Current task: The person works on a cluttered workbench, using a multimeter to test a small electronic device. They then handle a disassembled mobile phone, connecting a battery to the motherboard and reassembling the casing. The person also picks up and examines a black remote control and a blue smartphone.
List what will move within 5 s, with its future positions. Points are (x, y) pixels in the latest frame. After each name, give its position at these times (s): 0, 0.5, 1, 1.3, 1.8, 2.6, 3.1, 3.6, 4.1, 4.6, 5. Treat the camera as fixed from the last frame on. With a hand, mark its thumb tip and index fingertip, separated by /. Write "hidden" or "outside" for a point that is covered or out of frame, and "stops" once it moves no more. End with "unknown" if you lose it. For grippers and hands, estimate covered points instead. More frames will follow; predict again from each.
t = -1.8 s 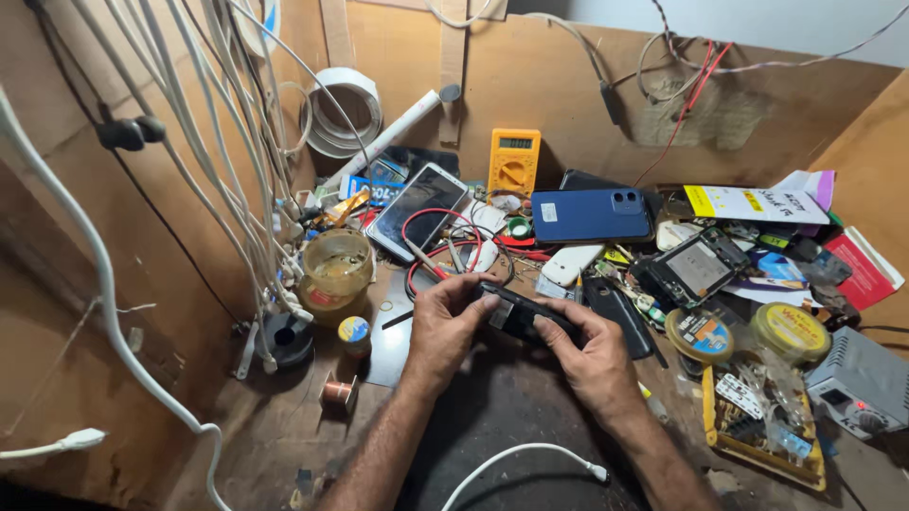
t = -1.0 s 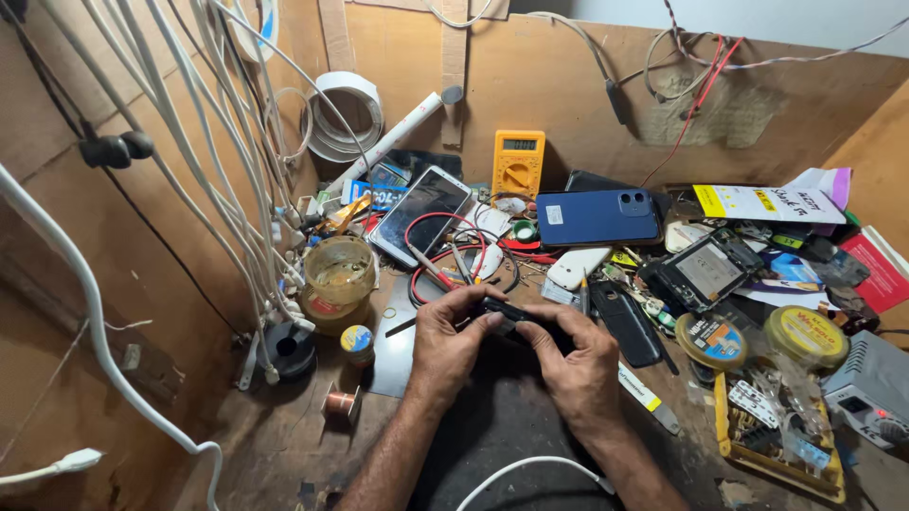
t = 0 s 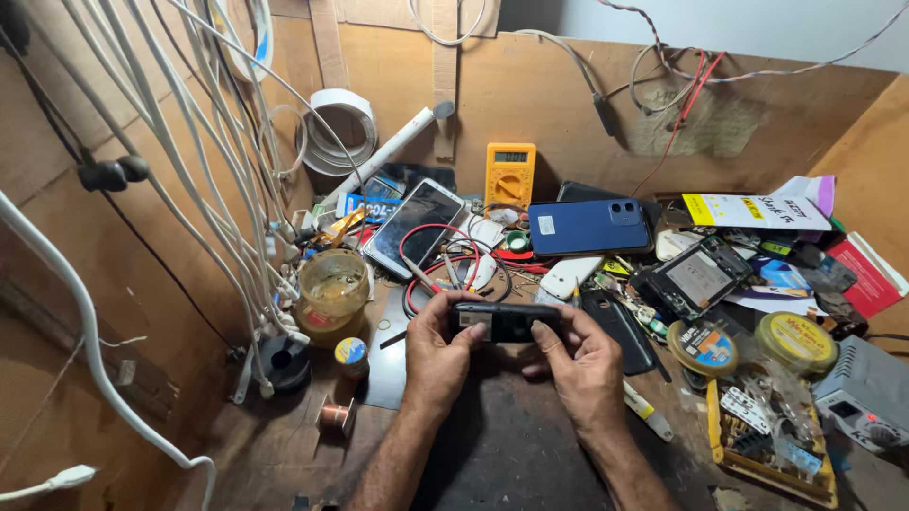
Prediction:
small black keypad phone: (507, 322) (496, 317) (524, 346) (535, 320) (527, 338) (512, 332) (516, 328) (515, 326) (515, 328) (517, 319) (518, 318)
left hand: (484, 326)/(481, 300) (483, 317)/(478, 295) (508, 318)/(501, 292) (511, 331)/(514, 304) (497, 339)/(514, 319) (486, 331)/(495, 312) (468, 337)/(493, 304) (481, 333)/(492, 299) (475, 339)/(486, 303) (478, 332)/(488, 298) (484, 332)/(485, 300)
right hand: (533, 328)/(536, 309) (527, 328)/(532, 328) (532, 327)/(526, 318) (539, 324)/(548, 307) (525, 342)/(535, 320) (513, 338)/(521, 316) (517, 334)/(534, 295) (530, 332)/(544, 300) (526, 336)/(538, 303) (529, 332)/(547, 292) (529, 329)/(557, 286)

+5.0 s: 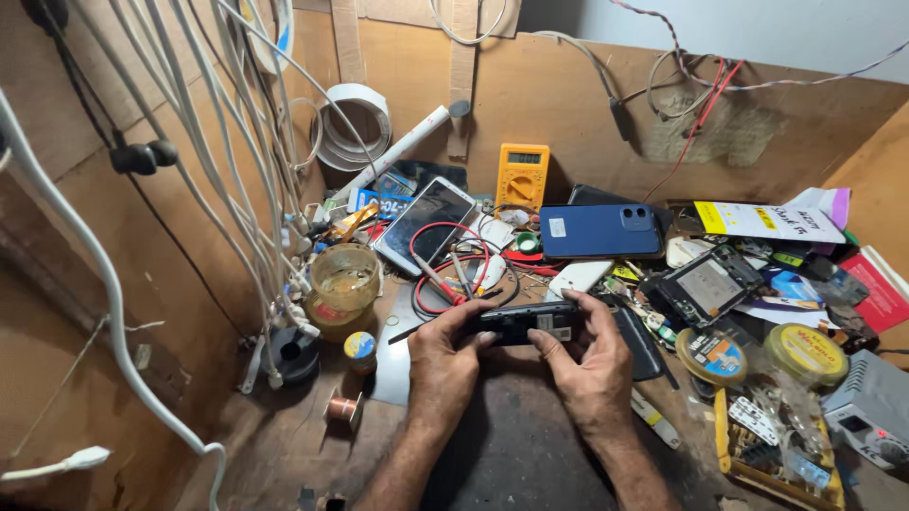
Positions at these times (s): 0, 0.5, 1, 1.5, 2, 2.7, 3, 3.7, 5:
small black keypad phone: (525, 324) (527, 328) (514, 334) (521, 329) (529, 315) (500, 334) (502, 330) (433, 358) (433, 358)
left hand: (491, 337)/(493, 304) (491, 336)/(493, 303) (477, 340)/(489, 305) (493, 336)/(497, 303) (503, 333)/(488, 320) (509, 354)/(480, 316) (513, 360)/(485, 315) (504, 362)/(478, 317) outside
right hand: (536, 334)/(566, 292) (537, 335)/(565, 304) (537, 335)/(561, 306) (538, 335)/(559, 303) (546, 322)/(587, 285) (522, 343)/(532, 303) (527, 338)/(533, 300) (515, 343)/(518, 283) outside

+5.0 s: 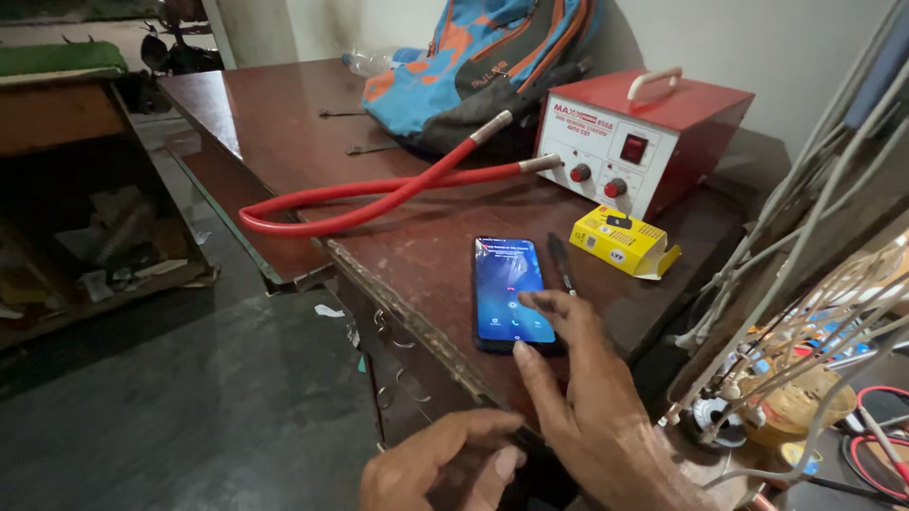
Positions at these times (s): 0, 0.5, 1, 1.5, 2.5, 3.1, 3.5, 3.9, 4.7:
left hand: (506, 447)/(508, 418) (476, 451)/(486, 424) outside outside outside outside outside outside outside
right hand: (523, 352)/(539, 300) (536, 388)/(544, 354) outside outside outside outside outside outside outside

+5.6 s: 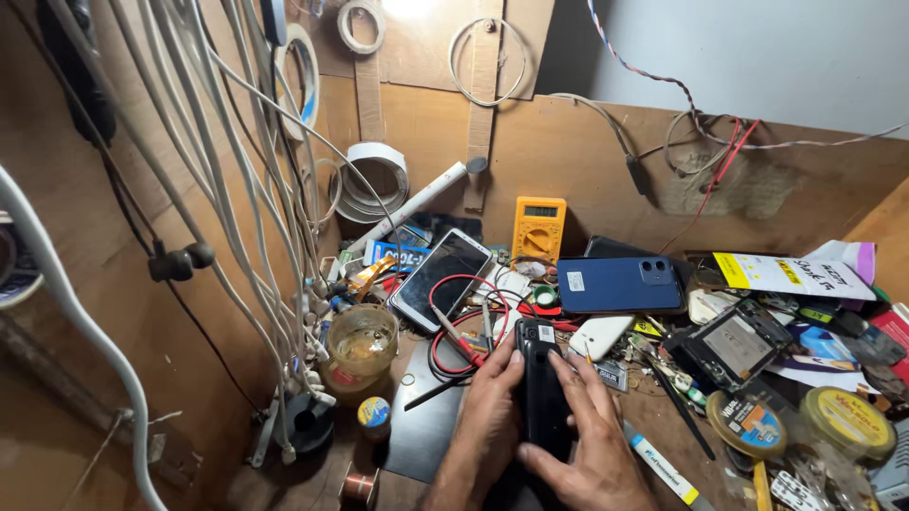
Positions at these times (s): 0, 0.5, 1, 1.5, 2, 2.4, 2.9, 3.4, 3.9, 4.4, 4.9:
small black keypad phone: (537, 378) (546, 380) (548, 379) (548, 377) (568, 387) (561, 377) (548, 370) (549, 373) (537, 374) (546, 374) (550, 374)
black phone back cover: (547, 395) (551, 381) (551, 381) (551, 379) (570, 388) (562, 378) (550, 370) (551, 374) (540, 375) (550, 375) (555, 375)
left hand: (519, 356)/(529, 330) (532, 357)/(544, 328) (534, 356)/(548, 328) (553, 374)/(551, 332) (570, 390)/(570, 351) (582, 397)/(562, 344) (533, 354)/(541, 326) (545, 372)/(540, 328) (502, 343)/(521, 359) (539, 367)/(545, 342) (544, 374)/(546, 343)
right hand: (527, 455)/(553, 351) (536, 446)/(557, 321) (537, 437)/(554, 315) (543, 429)/(552, 319) (593, 352)/(588, 350) (616, 353)/(629, 348) (563, 377)/(582, 361) (557, 382)/(573, 368) (526, 407)/(555, 353) (539, 403)/(563, 354) (542, 405)/(567, 355)

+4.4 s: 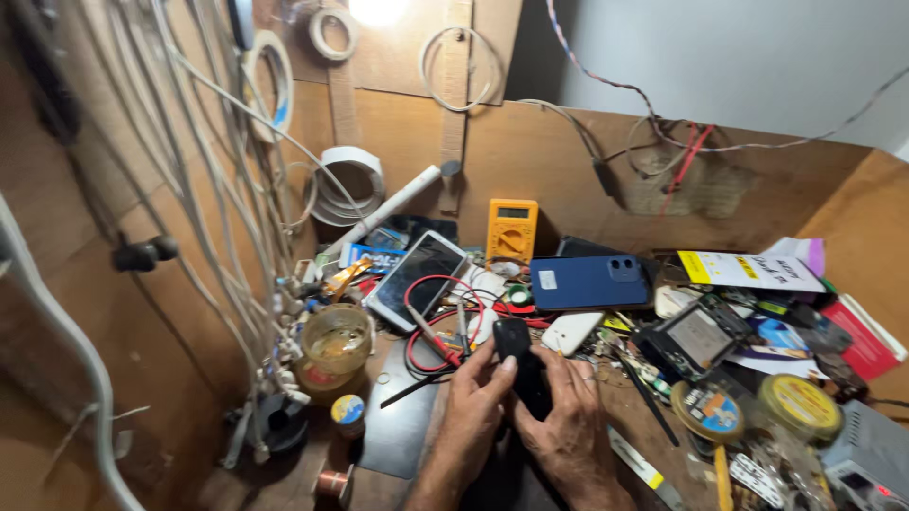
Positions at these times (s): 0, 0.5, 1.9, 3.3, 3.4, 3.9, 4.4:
small black keypad phone: (520, 368) (524, 368) (520, 370) (500, 372) stops
black phone back cover: (523, 368) (526, 368) (523, 370) (502, 372) stops
left hand: (513, 361)/(520, 337) (518, 368)/(520, 338) (502, 357)/(519, 334) (480, 348)/(499, 330) stops
right hand: (513, 396)/(536, 348) (516, 398)/(539, 349) (508, 392)/(537, 349) (516, 388)/(531, 370) (519, 390)/(531, 369) (520, 389)/(529, 370) (519, 391)/(524, 369)

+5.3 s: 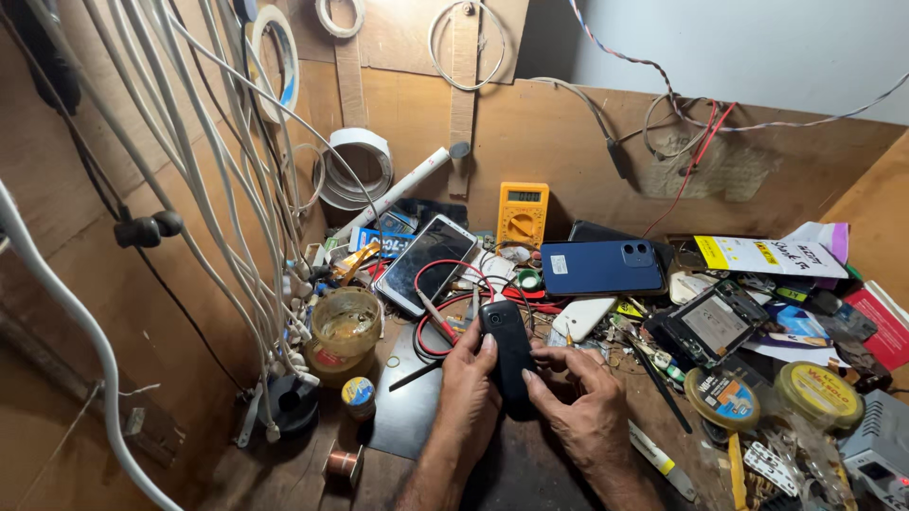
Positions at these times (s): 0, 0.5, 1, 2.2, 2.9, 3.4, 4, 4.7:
black and yellow screwdriver: hidden (575, 385) (580, 373) hidden (580, 406) stops
left hand: (491, 334)/(505, 313) (487, 330)/(512, 324) (498, 332)/(517, 327) (527, 348)/(527, 340) (495, 337)/(512, 325) (508, 345)/(524, 346) (526, 354)/(535, 346) (529, 350)/(535, 339)
right hand: (528, 378)/(536, 352) (553, 362)/(555, 350) (560, 356)/(562, 354) (558, 352)/(565, 354) (548, 378)/(547, 368) (543, 392)/(539, 372) (540, 395)/(546, 359) (543, 393)/(550, 350)

